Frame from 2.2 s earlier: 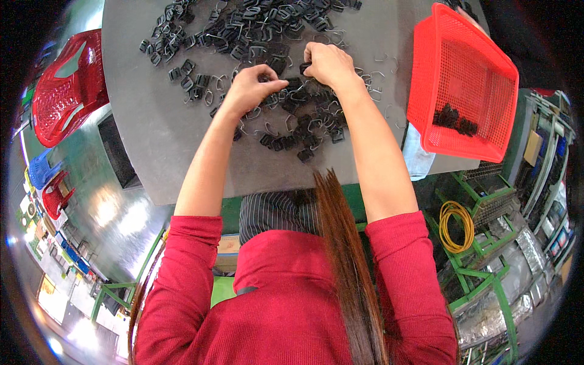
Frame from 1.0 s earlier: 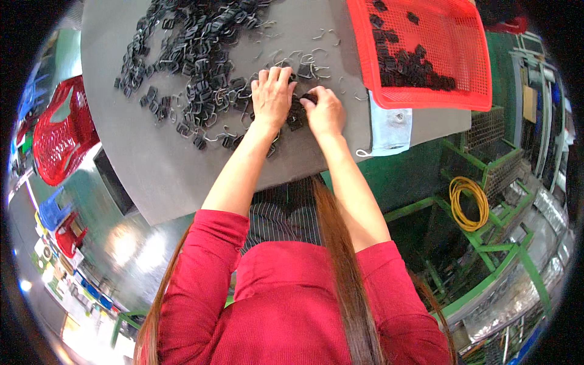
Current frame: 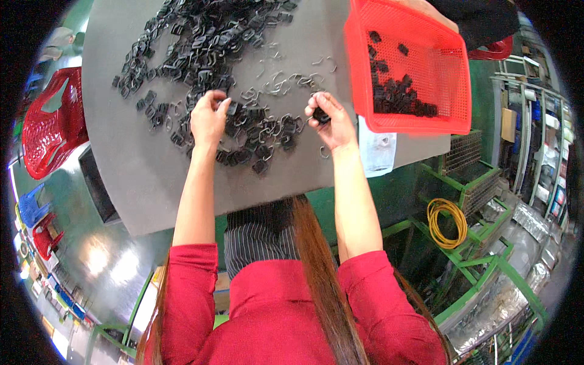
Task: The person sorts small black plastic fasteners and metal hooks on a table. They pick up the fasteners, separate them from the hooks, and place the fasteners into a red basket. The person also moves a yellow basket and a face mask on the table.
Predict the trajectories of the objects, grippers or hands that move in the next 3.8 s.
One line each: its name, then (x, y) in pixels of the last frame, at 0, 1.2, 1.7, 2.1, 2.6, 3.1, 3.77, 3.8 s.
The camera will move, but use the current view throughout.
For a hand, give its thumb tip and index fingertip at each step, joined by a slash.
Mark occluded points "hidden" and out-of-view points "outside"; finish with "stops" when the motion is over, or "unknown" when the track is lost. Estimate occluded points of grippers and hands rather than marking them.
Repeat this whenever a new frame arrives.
handful of black plastic fasteners: (320, 114) (291, 117) (242, 119) (234, 123) (251, 139) (328, 90) hidden hidden
handful of black plastic fasteners: (222, 105) (236, 112) (201, 142) (212, 157) (241, 159) (275, 107) hidden hidden
left hand: (233, 101)/(224, 97) (241, 114)/(232, 113) (212, 134)/(206, 137) (215, 157)/(212, 157) (251, 159)/(235, 157) (291, 109)/(286, 107) (254, 118)/(245, 111) (249, 117)/(242, 111)
right hand: (321, 99)/(315, 99) (278, 111)/(280, 108) (237, 124)/(245, 116) (228, 131)/(237, 121) (253, 142)/(252, 133) (326, 86)/(330, 86) (275, 126)/(284, 118) (275, 125)/(283, 118)

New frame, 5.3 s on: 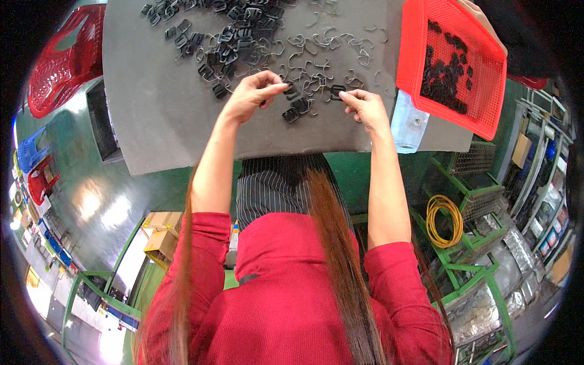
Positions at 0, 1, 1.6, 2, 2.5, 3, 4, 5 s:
handful of black plastic fasteners: (339, 91) (303, 106) (337, 110) (348, 111) hidden hidden hidden hidden
handful of black plastic fasteners: (286, 87) (269, 104) (291, 105) (284, 106) hidden hidden hidden hidden
bunch of metal hooks: (315, 68) (315, 68) (315, 68) (315, 68) (315, 68) (324, 70) (257, 89) (168, 71)
left hand: (281, 86)/(278, 86) (278, 110)/(274, 109) (300, 106)/(296, 94) (297, 107)/(289, 104) (417, 73)/(411, 51) (347, 29)/(349, 8) (239, 81)/(218, 58) (203, 25)/(202, 12)
right hand: (341, 93)/(341, 98) (308, 107)/(313, 100) (326, 106)/(325, 109) (343, 106)/(340, 109) (450, 82)/(463, 78) (348, 88)/(370, 76) (282, 47)/(291, 28) (359, 50)/(378, 42)

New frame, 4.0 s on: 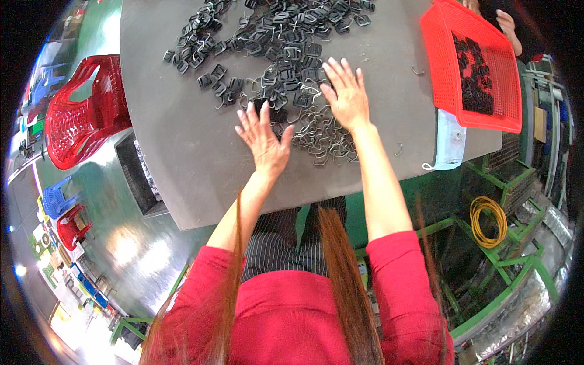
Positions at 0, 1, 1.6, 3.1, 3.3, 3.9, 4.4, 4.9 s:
bunch of metal hooks: (324, 135) (248, 125) (248, 125) hidden hidden hidden hidden hidden
handful of black plastic fasteners: hidden hidden hidden hidden (311, 80) (398, 101) (407, 86) (392, 82)
handful of black plastic fasteners: hidden hidden hidden hidden hidden hidden (364, 95) (310, 86)
left hand: (291, 126)/(265, 103) (243, 70)/(239, 56) (283, 66)/(261, 53) (289, 122)/(271, 96) (302, 116)/(274, 90) (349, 98)/(343, 75) (362, 113)/(367, 98) (314, 82)/(313, 79)
right hand: (327, 86)/(331, 65) (398, 78)/(411, 67) (326, 97)/(329, 74) (288, 74)/(292, 39) (315, 82)/(307, 67) (402, 95)/(403, 85) (395, 81)/(397, 78) (383, 80)/(382, 82)

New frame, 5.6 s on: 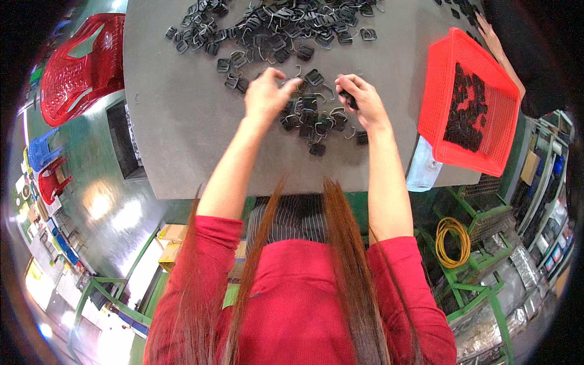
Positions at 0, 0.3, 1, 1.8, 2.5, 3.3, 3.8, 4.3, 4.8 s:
handful of black plastic fasteners: (349, 98) (318, 83) (333, 77) hidden hidden hidden hidden hidden hidden
handful of black plastic fasteners: (287, 84) (261, 87) (304, 82) hidden hidden hidden hidden hidden hidden
handful of black plastic fasteners: hidden hidden hidden (338, 121) (269, 95) (208, 111) (198, 98) (198, 94) (188, 110)
handful of black plastic fasteners: hidden hidden hidden (355, 133) (316, 94) (255, 58) (233, 67) (259, 91) (265, 101)
left hand: (292, 81)/(277, 81) (263, 81)/(263, 81) (313, 83)/(303, 84) (337, 125)/(334, 113) (275, 98)/(259, 93) (210, 103)/(214, 102) (187, 81)/(194, 74) (209, 87)/(194, 92) (194, 101)/(194, 104)
right hand: (336, 83)/(338, 86) (313, 85)/(321, 83) (335, 78)/(343, 76) (352, 137)/(363, 125) (316, 95)/(320, 88) (250, 65)/(259, 59) (229, 74)/(234, 62) (257, 99)/(261, 83) (261, 107)/(265, 91)

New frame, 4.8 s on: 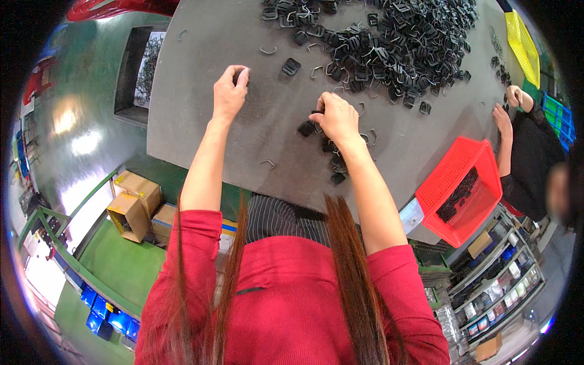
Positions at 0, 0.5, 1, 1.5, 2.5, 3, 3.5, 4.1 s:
handful of black plastic fasteners: (239, 78) (308, 130) (271, 145) (382, 141) hidden hidden hidden hidden
handful of black plastic fasteners: (318, 113) (294, 72) (312, 73) (400, 151) hidden hidden hidden hidden
handful of black plastic fasteners: hidden hidden hidden hidden (340, 142) (392, 152) (383, 161) (368, 181)
handful of black plastic fasteners: hidden hidden hidden hidden hidden (324, 116) (306, 114) (314, 143)
left hand: (251, 73)/(247, 76) (312, 136)/(301, 127) (278, 137)/(277, 140) (392, 136)/(385, 138) (318, 135)/(323, 114) (330, 115)/(327, 111) (309, 105)/(311, 107) (320, 150)/(311, 139)
right hand: (311, 116)/(322, 105) (293, 80)/(300, 67) (314, 78)/(320, 64) (401, 151)/(398, 147) (332, 154)/(349, 135) (397, 150)/(398, 144) (382, 153)/(382, 153) (362, 173)/(366, 174)

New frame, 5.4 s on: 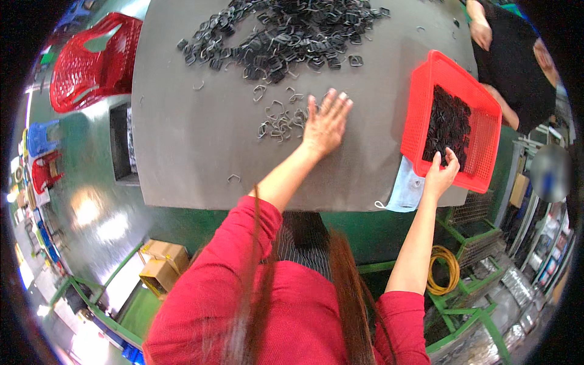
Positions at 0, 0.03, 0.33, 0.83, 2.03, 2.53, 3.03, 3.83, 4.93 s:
bunch of metal hooks: (285, 119) (281, 118) (218, 114) (209, 121) hidden hidden hidden hidden hidden
left hand: (342, 125)/(349, 106) (336, 117)/(341, 97) (235, 104)/(227, 86) (299, 140)/(304, 120) (260, 180)/(272, 166) (144, 128)/(138, 115) (191, 51)/(182, 39) (310, 124)/(317, 111) (241, 90)/(233, 79)
right hand: (440, 154)/(449, 150) (440, 154)/(449, 150) (439, 154)/(445, 149) (455, 160)/(465, 154) (371, 286)/(383, 284) (336, 247)/(341, 243) (320, 183)/(322, 176) (317, 127)/(321, 119) (269, 83)/(287, 85)

